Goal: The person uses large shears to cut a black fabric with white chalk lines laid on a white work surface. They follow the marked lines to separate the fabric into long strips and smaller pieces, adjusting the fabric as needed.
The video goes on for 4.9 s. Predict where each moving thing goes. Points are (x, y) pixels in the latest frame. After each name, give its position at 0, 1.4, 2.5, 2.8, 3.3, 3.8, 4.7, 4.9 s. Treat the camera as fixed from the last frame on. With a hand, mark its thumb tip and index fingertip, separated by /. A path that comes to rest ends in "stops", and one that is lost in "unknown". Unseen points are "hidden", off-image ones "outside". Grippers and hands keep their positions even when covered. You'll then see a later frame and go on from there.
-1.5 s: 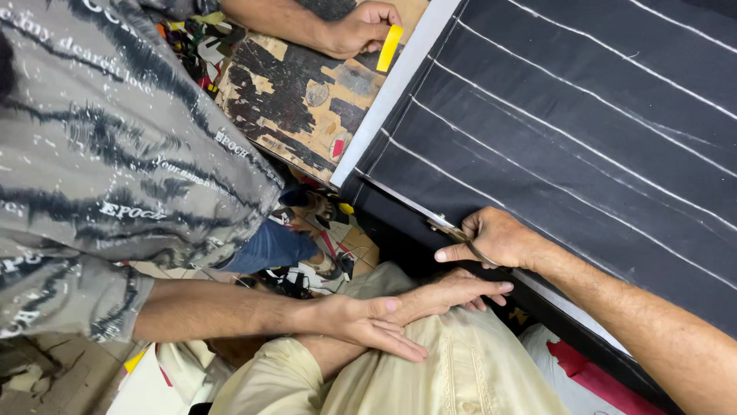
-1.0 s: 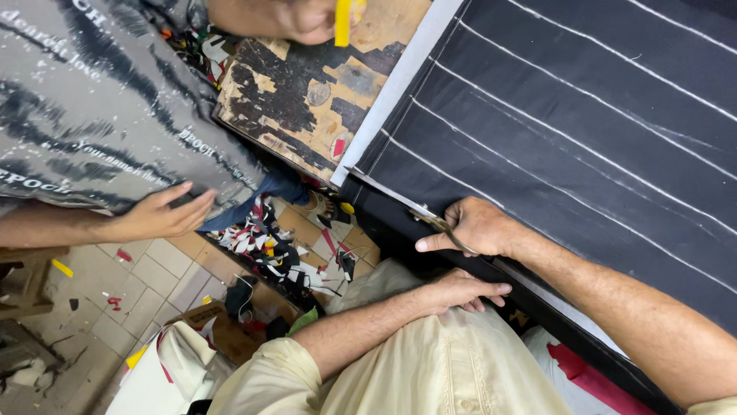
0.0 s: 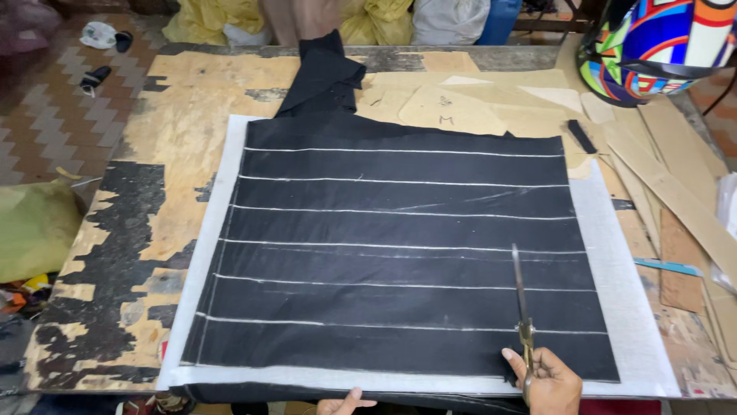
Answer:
large brass-handled shears: (524, 326) (582, 317) (643, 281) (640, 279) (643, 279) (689, 309) (680, 347) (674, 345)
black fabric panel with chalk lines: (403, 248) (403, 248) (403, 248) (403, 248) (409, 245) (408, 251) (412, 273) (412, 275)
large crumpled black cloth: (311, 394) (133, 296) (168, 381) stops
left hand: (367, 380)/(377, 379) (39, 139)/(49, 148) (424, 283)/(391, 246) (618, 344)/(579, 274) (640, 402)/(631, 364) (646, 380)/(619, 366) (637, 382)/(629, 381) (645, 386)/(630, 380)
right hand: (507, 352)/(515, 363) (555, 340)/(550, 358) (634, 310)/(662, 323) (632, 310)/(660, 325) (636, 308)/(665, 326) (712, 347)/(711, 343) (724, 378)/(734, 369) (717, 371)/(730, 361)

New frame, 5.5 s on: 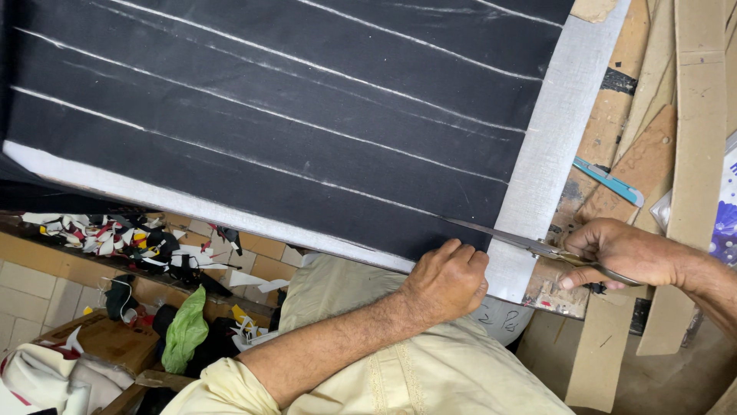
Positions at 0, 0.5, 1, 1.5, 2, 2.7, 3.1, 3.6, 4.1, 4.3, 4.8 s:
large brass-handled shears: (541, 248) (518, 245) (509, 239) (480, 226) (446, 213) (390, 193) (372, 188) (373, 186) (328, 176) (324, 179) (291, 167)
black fabric panel with chalk lines: (276, 92) (280, 90) (284, 89) (279, 92) (278, 81) (269, 72) (254, 66) (254, 66) (258, 52) (254, 52) (234, 43)
left hand: (478, 277)/(468, 270) (479, 279)/(469, 274) (477, 282)/(468, 277) (475, 285)/(463, 281) (469, 287)/(463, 281) (457, 280)/(459, 275) (418, 278)/(411, 270) (266, 200)/(254, 178) (268, 199)/(270, 190) (269, 201)/(271, 194) (258, 204)/(261, 195)
right hand: (555, 283)/(596, 277) (534, 286)/(551, 273) (517, 272)/(554, 271) (490, 258)/(522, 255) (458, 245)/(492, 239) (401, 223)/(431, 216) (385, 221)/(415, 213) (389, 219)/(416, 212) (338, 208)/(367, 198) (334, 213)/(364, 207) (302, 198)/(331, 196)

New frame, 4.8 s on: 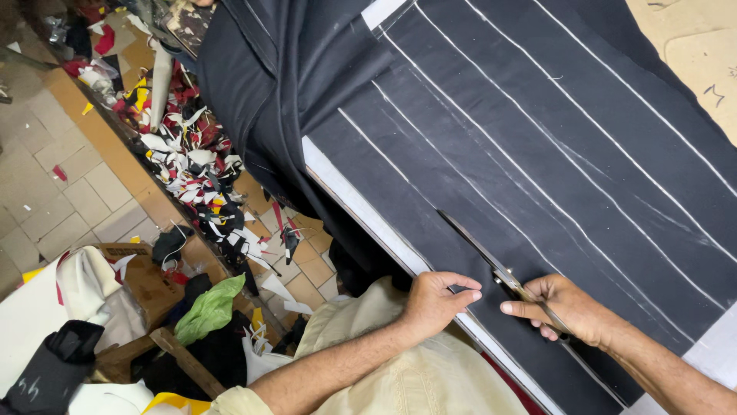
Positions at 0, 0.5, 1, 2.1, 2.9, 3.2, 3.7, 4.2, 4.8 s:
large brass-handled shears: (504, 277) (483, 251) (469, 238) (438, 211) (421, 194) (413, 181) (408, 174) (386, 153) (360, 126)
black fabric panel with chalk lines: (536, 184) (523, 168) (537, 171) (532, 159) stops
large crumpled black cloth: (282, 81) (282, 81) (282, 81) (273, 8) outside stops
left hand: (478, 297)/(478, 288) (417, 232)/(418, 220) (417, 231)/(417, 219) (297, 86)/(288, 56) (319, 180)/(317, 165) (347, 162)/(317, 135) (339, 151)/(330, 112) (335, 148)/(328, 116) (335, 149)/(330, 119)
right hand: (505, 307)/(531, 319) (485, 283)/(511, 292) (472, 271)/(499, 279) (439, 247)/(468, 255) (423, 233)/(450, 243) (418, 216)/(442, 227) (412, 212)/(436, 220) (389, 191)/(415, 199) (367, 164)/(387, 174)

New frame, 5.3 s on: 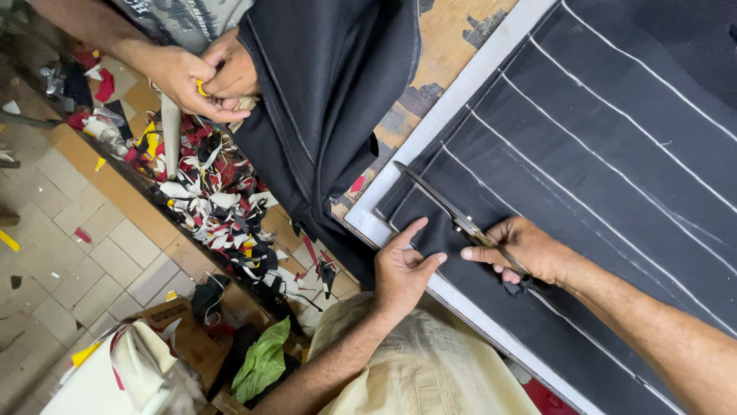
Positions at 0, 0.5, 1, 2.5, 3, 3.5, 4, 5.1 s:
large brass-handled shears: (465, 226) (663, 324) outside outside outside outside outside outside
black fabric panel with chalk lines: (605, 202) (605, 202) (605, 202) (656, 246) (612, 258) (610, 258) (610, 258) (623, 297)
long black fabric strip: (501, 311) (575, 356) outside outside stops
left hand: (442, 258)/(426, 219) (559, 363)/(584, 331) outside (470, 175)/(461, 154) (402, 221)/(380, 193) (525, 280)/(511, 220) (649, 405)/(659, 352) outside
right hand: (465, 254)/(489, 265) (630, 354)/(649, 372) outside outside outside outside outside outside

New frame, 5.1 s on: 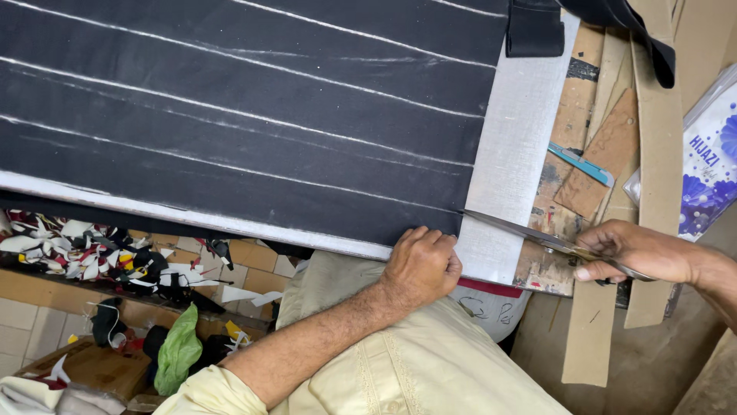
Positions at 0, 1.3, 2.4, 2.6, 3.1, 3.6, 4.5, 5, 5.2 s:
large brass-handled shears: (553, 242) (494, 215) (446, 204) (432, 198) (398, 184) (369, 177) (357, 175) (348, 174) (320, 167)
black fabric panel with chalk lines: (242, 98) (231, 106) (235, 107) (237, 101) (239, 84) (230, 71) (218, 78) (214, 66) (205, 61)
left hand: (448, 255)/(448, 244) (451, 254)/(453, 244) (451, 263)/(452, 252) (450, 266)/(452, 255) (450, 265)/(454, 254) (434, 264)/(443, 251) (282, 209)/(285, 200) stops
right hand: (569, 275)/(604, 278) (505, 246)/(528, 237) (453, 231)/(481, 230) (439, 228)/(467, 225) (404, 216)/(435, 208) (373, 209)/(402, 200) (359, 201)/(385, 198) (343, 203)/(374, 197) (320, 197)/(349, 192)

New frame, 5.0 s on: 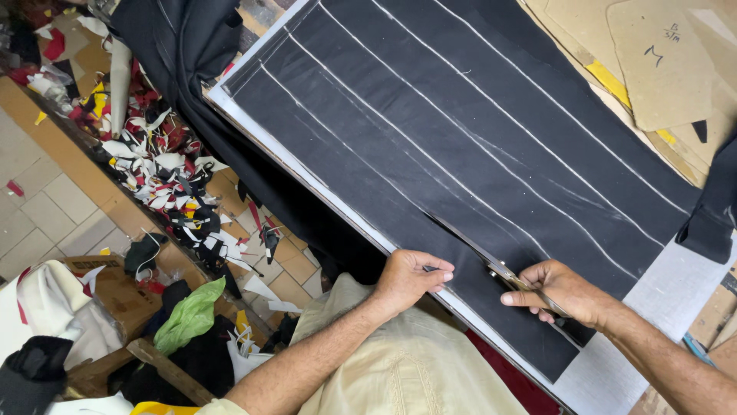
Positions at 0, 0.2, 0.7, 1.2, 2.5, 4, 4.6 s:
large brass-handled shears: (501, 271) (481, 254) (460, 234) (459, 233) (401, 186) (346, 144) (328, 125)
black fabric panel with chalk lines: (461, 150) (459, 144) (460, 135) (458, 134) (443, 126) (402, 87) (398, 76)
left hand: (450, 275)/(451, 269) (449, 277)/(450, 273) (447, 277)/(449, 273) (384, 214)/(375, 190) (376, 214)/(381, 209) (311, 161)/(316, 156) (309, 160)/(313, 158)
right hand: (500, 297)/(526, 305) (483, 282)/(505, 289) (460, 261)/(485, 268) (462, 262)/(486, 269) (401, 209)/(421, 222) (340, 170)/(366, 174) (322, 151)/(347, 157)

